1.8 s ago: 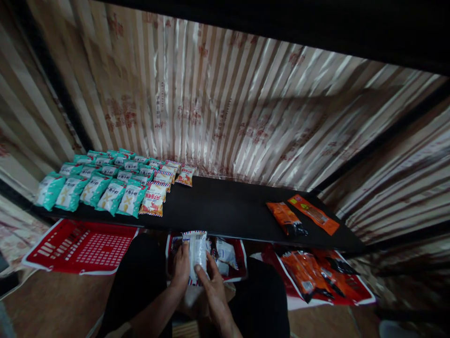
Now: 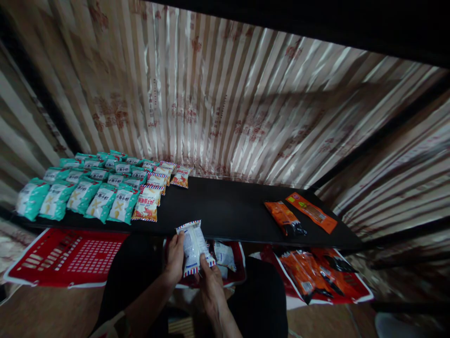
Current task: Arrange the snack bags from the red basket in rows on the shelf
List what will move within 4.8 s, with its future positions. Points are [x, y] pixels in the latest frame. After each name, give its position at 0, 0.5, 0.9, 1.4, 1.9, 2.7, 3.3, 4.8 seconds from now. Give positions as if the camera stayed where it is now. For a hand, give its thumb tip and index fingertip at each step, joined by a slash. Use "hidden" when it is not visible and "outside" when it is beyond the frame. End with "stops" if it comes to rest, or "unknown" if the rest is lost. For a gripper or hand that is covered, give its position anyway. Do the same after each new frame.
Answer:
cream and orange snack bag with striped edges: [193, 247] [202, 245] [208, 242] [202, 238] [197, 240] [195, 248] [199, 249] [189, 267]
left hand: [184, 232]/[188, 237] [191, 241]/[189, 235] [197, 250]/[199, 243] [202, 244]/[201, 238] [200, 245]/[199, 242] [194, 245]/[196, 245] [190, 245]/[193, 245] [184, 271]/[193, 260]
right hand: [204, 254]/[200, 253] [211, 253]/[207, 252] [213, 252]/[213, 241] [204, 259]/[209, 241] [198, 271]/[199, 247] [203, 256]/[202, 248] [203, 255]/[203, 254] [198, 263]/[196, 257]

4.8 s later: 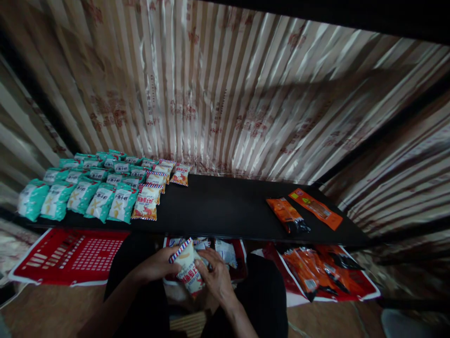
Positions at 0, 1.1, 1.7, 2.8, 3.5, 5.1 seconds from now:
cream and orange snack bag with striped edges: [188, 267] [196, 255] [187, 245] [185, 232] [181, 203] [178, 178]
left hand: [183, 271]/[191, 260] [192, 269]/[195, 256] [186, 253]/[186, 243] [180, 242]/[179, 236] [174, 215]/[173, 207] [173, 200]/[175, 188]
right hand: [197, 263]/[195, 256] [202, 247]/[197, 248] [193, 254]/[190, 244] [189, 242]/[187, 238] [183, 210]/[182, 210] [181, 185]/[182, 184]

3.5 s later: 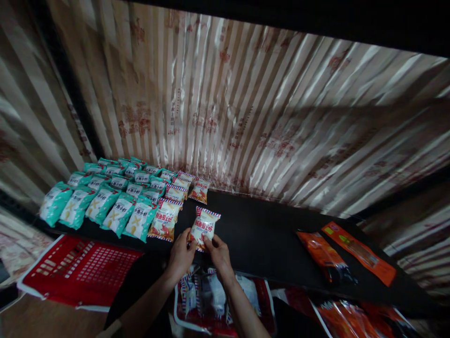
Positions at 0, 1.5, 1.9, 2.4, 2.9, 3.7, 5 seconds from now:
cream and orange snack bag with striped edges: [204, 228] [199, 197] stops
left hand: [194, 241]/[192, 230] [191, 220]/[194, 206] [191, 220]/[195, 206] [191, 220]/[194, 206] [192, 220]/[195, 205] [191, 219]/[195, 205] [156, 227]/[157, 211]
right hand: [205, 237]/[203, 234] [201, 204]/[201, 202] [201, 204]/[205, 199] stops

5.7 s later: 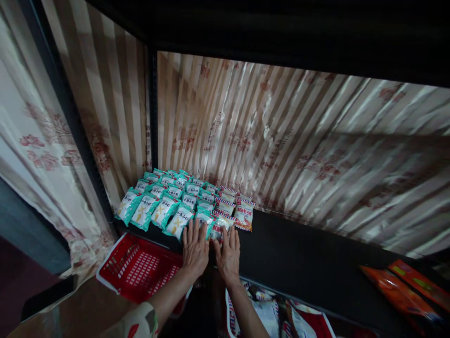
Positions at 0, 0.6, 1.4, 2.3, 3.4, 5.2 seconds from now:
left hand: [203, 240]/[207, 223] [180, 231]/[184, 216] [161, 218]/[162, 204] [160, 218]/[161, 205] [160, 219]/[161, 205] [158, 214]/[160, 199]
right hand: [216, 241]/[223, 227] [199, 235]/[205, 221] [192, 234]/[203, 220] [189, 234]/[200, 221] [188, 235]/[199, 221] unknown

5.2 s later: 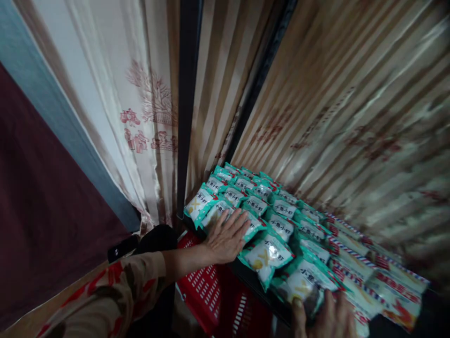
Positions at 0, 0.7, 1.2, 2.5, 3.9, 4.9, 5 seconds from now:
left hand: [242, 240]/[247, 221] [241, 254]/[249, 235] [242, 254]/[248, 237] [245, 257]/[251, 243] [248, 255]/[257, 244] [248, 257]/[255, 250] [247, 258]/[255, 252]

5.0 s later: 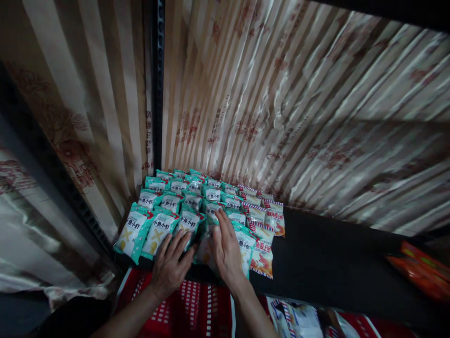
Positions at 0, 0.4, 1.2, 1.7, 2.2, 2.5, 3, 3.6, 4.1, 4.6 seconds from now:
left hand: [192, 258]/[197, 247] [199, 271]/[209, 259] [218, 290]/[227, 273] [245, 302]/[252, 280] [247, 284]/[253, 265] [248, 284]/[255, 264] [285, 298]/[290, 279] [294, 291]/[294, 271] [279, 279]/[286, 261] [279, 277]/[284, 259]
right hand: [214, 229]/[213, 212] [221, 271]/[221, 250] [266, 264]/[261, 245] [259, 280]/[252, 257] [284, 267]/[278, 250] [274, 262]/[272, 247] [297, 274]/[282, 257] [320, 283]/[296, 267] [308, 283]/[286, 267] [301, 284]/[282, 267]

